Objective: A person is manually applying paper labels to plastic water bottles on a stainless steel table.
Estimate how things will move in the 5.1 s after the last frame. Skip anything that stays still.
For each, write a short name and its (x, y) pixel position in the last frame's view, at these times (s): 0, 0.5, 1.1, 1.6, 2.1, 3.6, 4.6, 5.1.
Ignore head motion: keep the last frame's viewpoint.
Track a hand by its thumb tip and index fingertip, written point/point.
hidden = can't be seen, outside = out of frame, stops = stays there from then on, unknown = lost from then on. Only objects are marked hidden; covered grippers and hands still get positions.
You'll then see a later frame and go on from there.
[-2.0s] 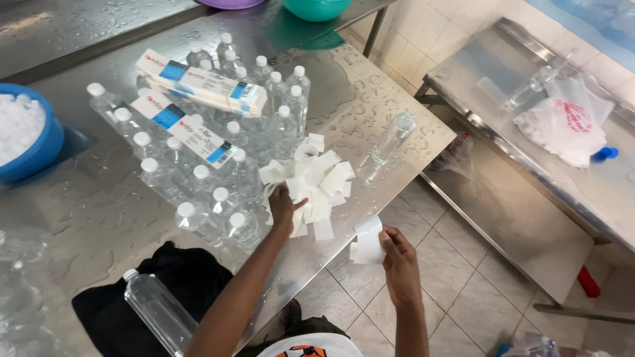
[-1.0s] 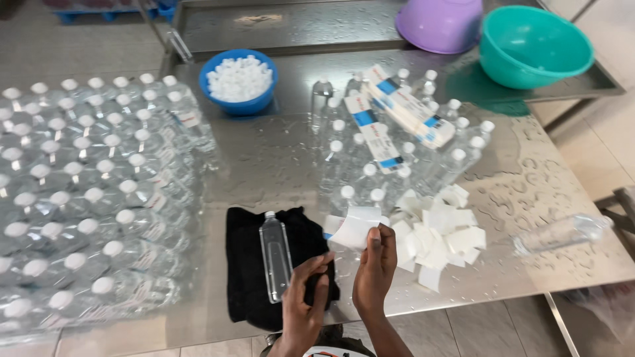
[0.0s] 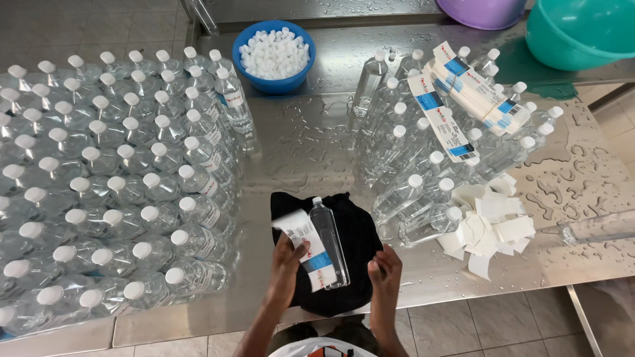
white and blue bottle label: (308, 248) (327, 259) (324, 247) (322, 224) (323, 223) (323, 217) (328, 236) (324, 248)
left hand: (308, 250)/(307, 236) (314, 261)/(304, 234) (307, 250)/(311, 249) (304, 222)/(295, 224) (307, 221)/(298, 228) (311, 215)/(304, 217) (321, 242)/(314, 226) (319, 255)/(299, 219)
right hand: (374, 269)/(387, 253) (339, 258)/(337, 255) (348, 244)/(345, 245) (344, 220)/(343, 220) (345, 217)/(345, 220) (341, 214)/(339, 220) (351, 225)/(342, 216) (357, 217)/(351, 213)

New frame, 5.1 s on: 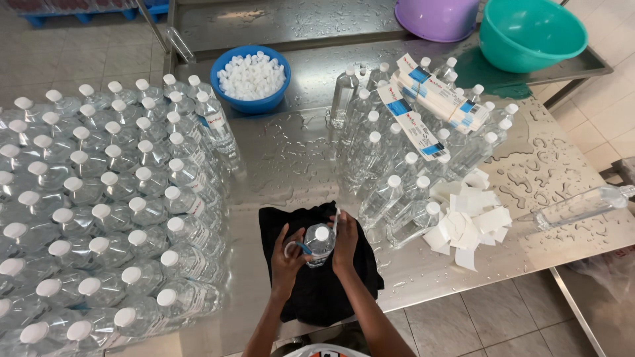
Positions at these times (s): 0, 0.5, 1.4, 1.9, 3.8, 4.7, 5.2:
clear water bottle with white cap: (319, 246) (315, 247) (317, 246) (318, 248) (215, 136) stops
white and blue bottle label: (316, 255) (313, 255) (308, 256) (318, 258) (215, 137) stops
left hand: (311, 261)/(289, 229) (328, 266)/(306, 236) (334, 266)/(304, 239) (322, 272)/(302, 254) unknown
right hand: (344, 221)/(338, 218) (332, 284)/(338, 258) (347, 229)/(315, 217) (309, 271)/(318, 236) (213, 163)/(230, 128) (382, 232)/(350, 221) (446, 195)/(440, 179)

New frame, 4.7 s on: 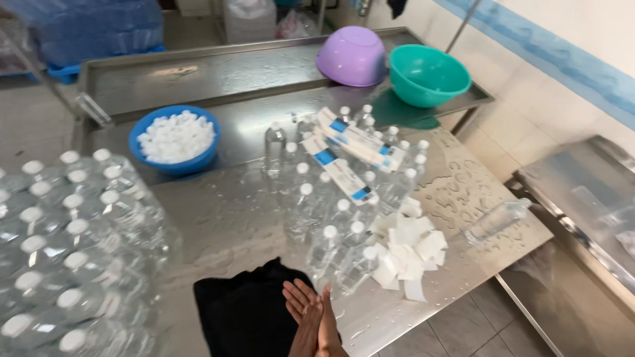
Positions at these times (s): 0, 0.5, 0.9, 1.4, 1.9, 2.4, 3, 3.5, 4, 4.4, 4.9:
clear water bottle with white cap: (321, 254) (321, 254) (311, 255) (267, 317) (273, 332) stops
white and blue bottle label: (339, 170) (339, 170) (339, 170) (348, 179) (315, 246) (288, 286) (239, 328) (255, 340) (296, 320) (316, 327) (337, 321)
right hand: (325, 291)/(293, 284) (378, 241)/(368, 228) (367, 207)/(358, 204) (378, 189)/(375, 185) (347, 239)/(343, 217) (338, 255)/(340, 235) outside/(250, 314) outside/(262, 322) (305, 335)/(303, 311) (329, 315)/(316, 304) (344, 303)/(336, 304)

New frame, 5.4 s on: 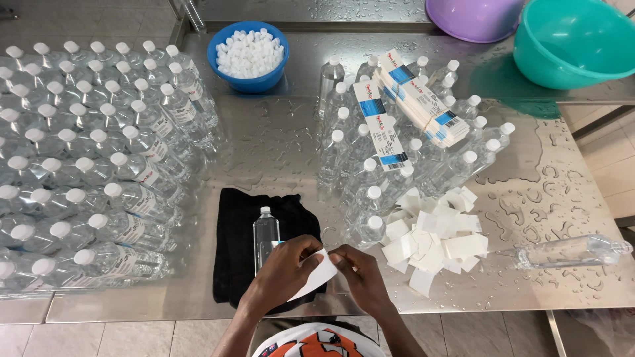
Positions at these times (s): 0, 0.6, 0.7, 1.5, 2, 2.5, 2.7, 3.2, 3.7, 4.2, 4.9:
white and blue bottle label: (315, 274) (334, 261) (335, 260) (373, 295) (365, 302) (340, 293) (340, 300) (365, 270) (355, 281) (288, 282) (272, 289)
white backing paper piece: hidden hidden hidden (432, 269) (444, 263) hidden hidden hidden hidden hidden hidden
left hand: (322, 259)/(322, 266) (328, 263)/(334, 253) (326, 265)/(333, 258) (364, 301)/(365, 303) (354, 305)/(360, 308) (344, 289)/(349, 284) (347, 294)/(354, 281) (358, 284)/(363, 272) (349, 278)/(355, 269) (283, 274)/(287, 268) (253, 297)/(264, 277)
right hand: (334, 260)/(329, 269) (352, 265)/(346, 264) (356, 263)/(351, 260) (454, 274)/(433, 262) (435, 268)/(436, 262) (414, 261)/(407, 259) (362, 303)/(353, 291) (376, 283)/(374, 290) (359, 279)/(360, 289) (301, 274)/(292, 279) (267, 296)/(270, 296)

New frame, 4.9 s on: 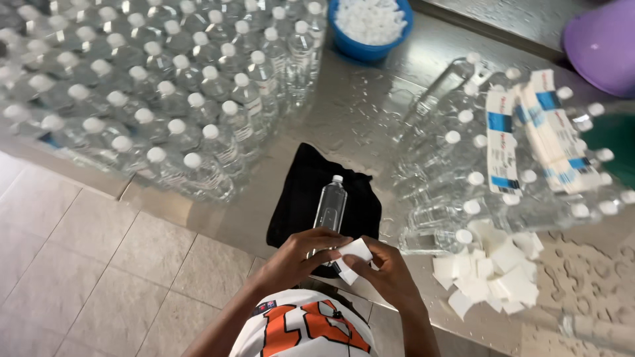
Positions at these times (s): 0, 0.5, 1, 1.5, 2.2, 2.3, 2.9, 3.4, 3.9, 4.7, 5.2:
white and blue bottle label: (353, 258) (361, 262) (390, 285) (406, 282) outside outside (525, 310) (365, 217) (319, 207) (331, 209) (333, 202)
white backing paper piece: hidden hidden hidden (396, 241) (397, 267) (428, 289) hidden hidden hidden hidden hidden
left hand: (338, 259)/(350, 244) (338, 235)/(352, 240) (378, 266)/(383, 265) (383, 243)/(391, 242) (388, 251)/(392, 251) (423, 277)/(424, 276) (502, 327)/(497, 296) (352, 230)/(352, 209) (305, 203)/(298, 197) (308, 206)/(301, 204) (311, 197)/(308, 200)
right hand: (345, 262)/(345, 263) (356, 270)/(358, 272) (381, 276)/(389, 290) (406, 277)/(395, 266) outside outside (508, 319)/(514, 324) (355, 268)/(372, 243) (336, 259)/(335, 246) (355, 217)/(352, 221) (356, 208)/(349, 216)

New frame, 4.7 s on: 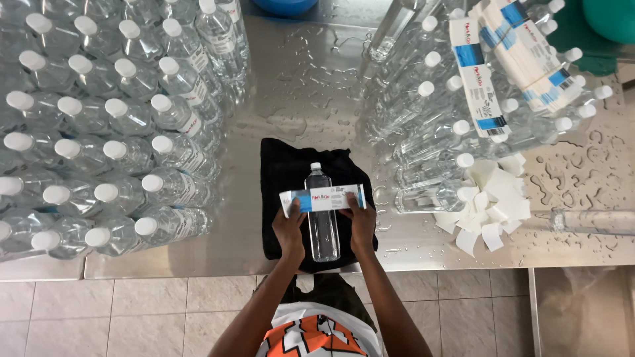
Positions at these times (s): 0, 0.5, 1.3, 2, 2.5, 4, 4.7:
clear water bottle with white cap: (321, 215) (321, 215) (321, 215) (327, 201) (333, 188) (331, 193) (329, 192)
white and blue bottle label: (322, 199) (321, 191) (320, 192) (328, 186) (327, 194) (320, 201) (317, 199)
left hand: (298, 206)/(289, 203) (297, 194)/(294, 196) (298, 195)/(296, 197) (309, 183)/(311, 187) (320, 188)/(322, 184) (341, 213)/(315, 189) (319, 219)/(303, 203)
right hand: (350, 199)/(347, 202) (347, 189)/(342, 198) (345, 188)/(342, 196) (352, 180)/(349, 187) (355, 178)/(350, 171) (368, 187)/(342, 165) (355, 185)/(339, 172)

